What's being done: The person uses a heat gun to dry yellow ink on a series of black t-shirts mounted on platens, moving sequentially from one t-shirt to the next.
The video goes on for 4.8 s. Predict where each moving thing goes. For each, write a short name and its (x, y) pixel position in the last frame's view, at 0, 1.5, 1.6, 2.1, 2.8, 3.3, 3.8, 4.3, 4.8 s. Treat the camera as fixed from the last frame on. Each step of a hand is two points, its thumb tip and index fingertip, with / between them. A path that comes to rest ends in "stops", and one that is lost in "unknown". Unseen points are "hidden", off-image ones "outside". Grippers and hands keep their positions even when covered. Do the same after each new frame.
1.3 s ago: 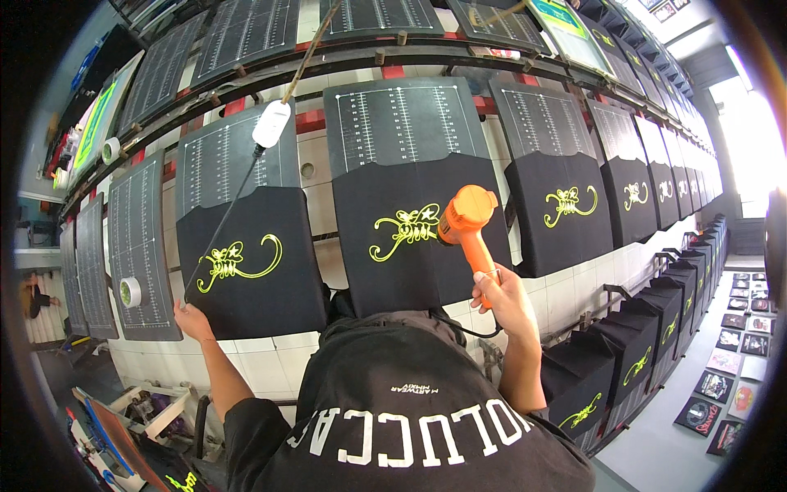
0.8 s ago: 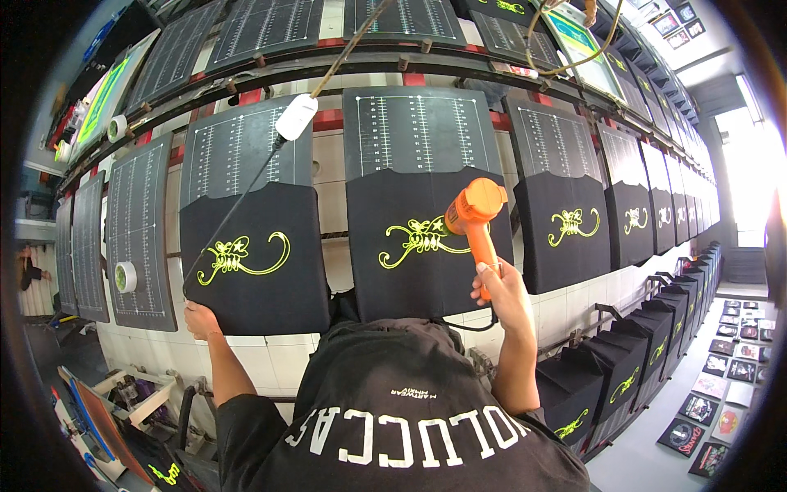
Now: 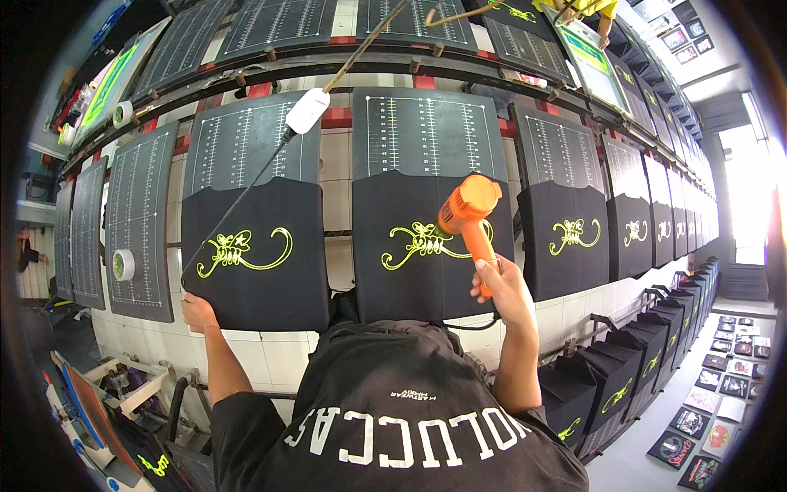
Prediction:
orange heat gun: (471, 219) (469, 236) (476, 242) (460, 243) (444, 232) (439, 222) (418, 223) (422, 221) (465, 246)
black power cord: (236, 203) (239, 207) (239, 205) (238, 201) (232, 209) (244, 204) (254, 206) (251, 204) (249, 200)
left hand: (185, 292)/(189, 301) (185, 292)/(188, 300) (185, 291)/(188, 300) (186, 290)/(189, 299) (204, 297)/(190, 307) (214, 299)/(198, 302) (221, 299)/(204, 295) (211, 299)/(196, 296) (200, 271)/(193, 256)
right hand: (479, 259)/(475, 267) (480, 282)/(476, 284) (482, 287)/(478, 287) (474, 290)/(467, 290) (461, 277)/(456, 279) (446, 271)/(442, 274) (418, 271)/(417, 278) (424, 270)/(422, 273) (460, 289)/(455, 290)

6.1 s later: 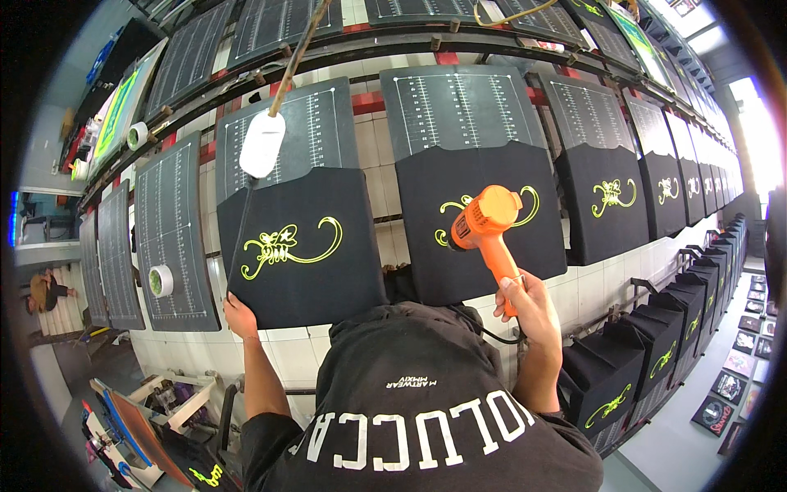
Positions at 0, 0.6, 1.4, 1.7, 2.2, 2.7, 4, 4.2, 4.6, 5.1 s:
orange heat gun: (488, 228) (472, 231) (425, 241) (320, 217) (307, 215) (309, 207) (319, 248) (310, 252) (292, 252) (266, 246)
black power cord: (240, 234) (251, 232) (272, 190) (282, 142) (292, 137) (282, 139) stops
left hand: (230, 293)/(229, 295) (231, 292)/(233, 295) (223, 260)/(226, 269) (222, 212)/(224, 223) (227, 207)/(225, 201) (248, 215)/(247, 196) (239, 248)/(229, 229) (242, 275)/(231, 260) (244, 291)/(240, 277) (244, 289)/(243, 279)
right hand: (502, 279)/(496, 280) (486, 283)/(481, 284) (434, 294)/(433, 293) (336, 269)/(343, 272) (313, 265)/(323, 268) (315, 255)/(324, 260) (326, 298)/(333, 302) (317, 305)/(326, 305) (301, 303)/(310, 302) (281, 292)/(292, 293)

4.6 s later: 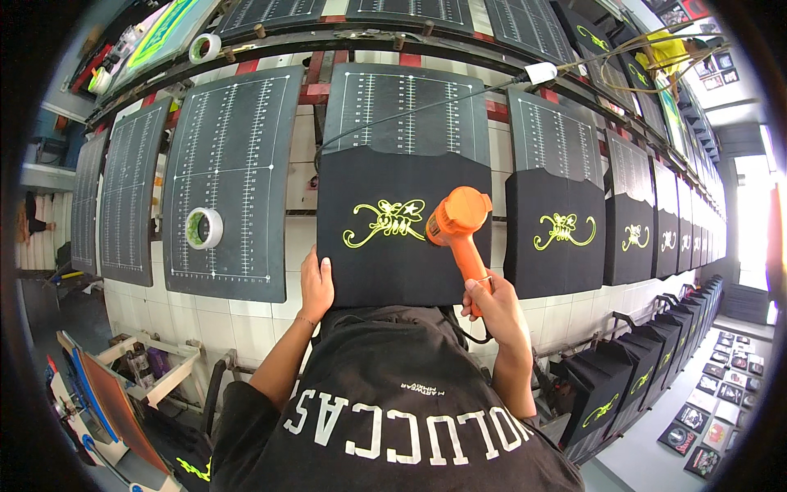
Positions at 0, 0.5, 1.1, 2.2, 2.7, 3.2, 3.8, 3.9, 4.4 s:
orange heat gun: (460, 229) (435, 217) (442, 188) (426, 195) (397, 183) (361, 192) (387, 196) (401, 194) (426, 205)
right hand: (469, 280)/(465, 280) (453, 267)/(450, 269) (450, 237)/(449, 242) (442, 244)/(440, 250) (417, 231)/(417, 237) (386, 240)/(391, 243) (413, 243)/(415, 247) (421, 245)/(424, 249) (439, 256)/(439, 260)

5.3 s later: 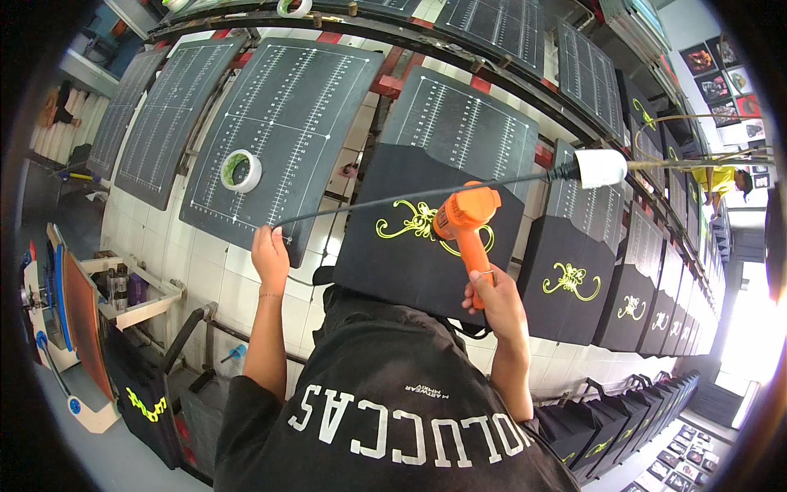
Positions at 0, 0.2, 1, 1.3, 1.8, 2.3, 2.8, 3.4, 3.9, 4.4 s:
orange heat gun: (466, 224) (457, 221) (431, 214) (435, 215) (407, 225) (396, 214) (403, 227) (478, 245) (582, 353) (578, 454)
black power cord: (412, 196) (407, 178) (394, 187) (390, 182) (390, 182) (370, 179) (401, 187) (419, 192) (518, 272) (611, 375)
left hand: (278, 228)/(275, 233) (288, 221)/(283, 227) (283, 220)/(279, 221) (284, 219)/(280, 220) (284, 220)/(280, 221) (283, 220)/(278, 221) (281, 223)/(277, 223) (292, 233)/(287, 236) (394, 298)/(396, 286) (543, 366)/(539, 366)
right hand: (475, 273)/(470, 275) (466, 273)/(463, 275) (446, 261)/(443, 263) (446, 267)/(444, 266) (430, 276)/(428, 276) (414, 265)/(414, 264) (425, 282)/(422, 272) (469, 296)/(462, 301) (567, 378)/(551, 369) (568, 454)/(567, 449)

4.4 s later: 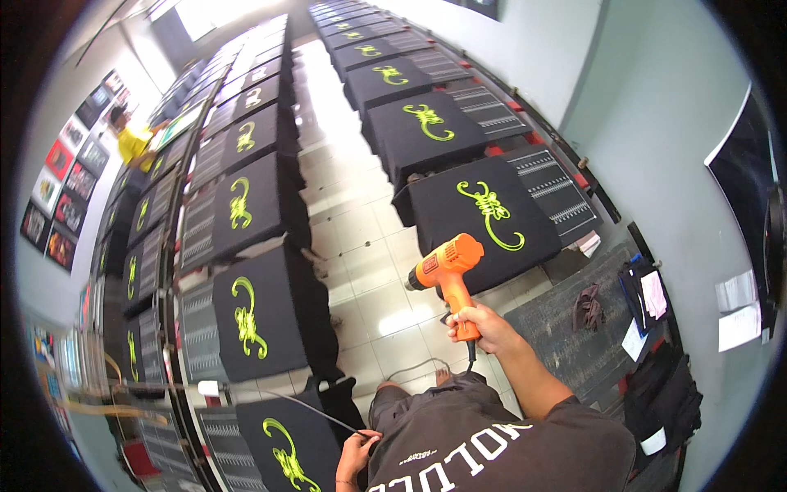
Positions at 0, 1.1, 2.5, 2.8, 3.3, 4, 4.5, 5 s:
orange heat gun: (449, 271) (543, 219) (534, 231) (527, 228) (510, 209) (517, 194) (520, 190) (508, 172)
black power cord: (307, 407) (317, 139) (341, 150) (341, 151) (343, 151) (342, 154) (337, 148) (326, 134)
left hand: (376, 438)/(379, 437) (356, 130)/(360, 134) (375, 133)/(373, 144) (375, 132)/(373, 146) (376, 132)/(374, 145) (377, 134)/(373, 148) (372, 129)/(371, 140) (366, 118)/(366, 130)
right hand: (457, 312)/(451, 308) (528, 224)/(526, 233) (518, 233)/(520, 243) (510, 231)/(513, 240) (493, 214)/(497, 222) (501, 198)/(503, 207) (504, 193)/(508, 202) (496, 177)/(498, 185)

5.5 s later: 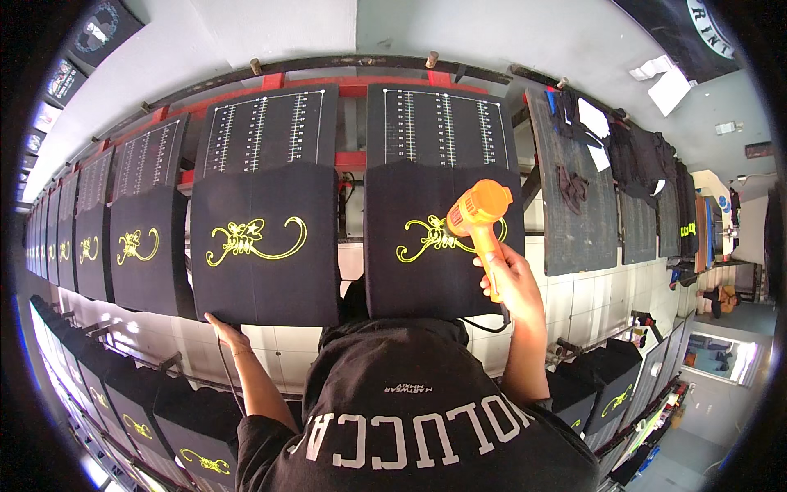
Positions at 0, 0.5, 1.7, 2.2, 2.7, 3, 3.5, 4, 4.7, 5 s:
orange heat gun: (481, 220) (488, 240) (433, 217) (461, 223) (471, 232) (456, 233) (470, 238) (441, 250) (431, 241) (401, 245)
black power cord: (228, 373) (230, 370) (234, 368) (234, 366) (232, 367) (234, 367) (234, 367) (236, 368) (264, 334) (218, 330)
left hand: (205, 314)/(214, 308) (208, 312)/(219, 305) (210, 313)/(218, 304) (210, 312)/(219, 304) (209, 312)/(218, 303) (210, 312)/(218, 303) (209, 312)/(217, 304) (210, 311)/(219, 302) (217, 333)/(228, 340) (171, 342)/(182, 343)
right hand: (490, 254)/(484, 243) (499, 274)/(492, 260) (449, 252)/(442, 239) (470, 258)/(465, 244) (483, 267)/(475, 256) (468, 269)/(463, 257) (483, 273)/(476, 260) (457, 287)/(451, 270) (445, 277)/(438, 261) (412, 283)/(406, 270)

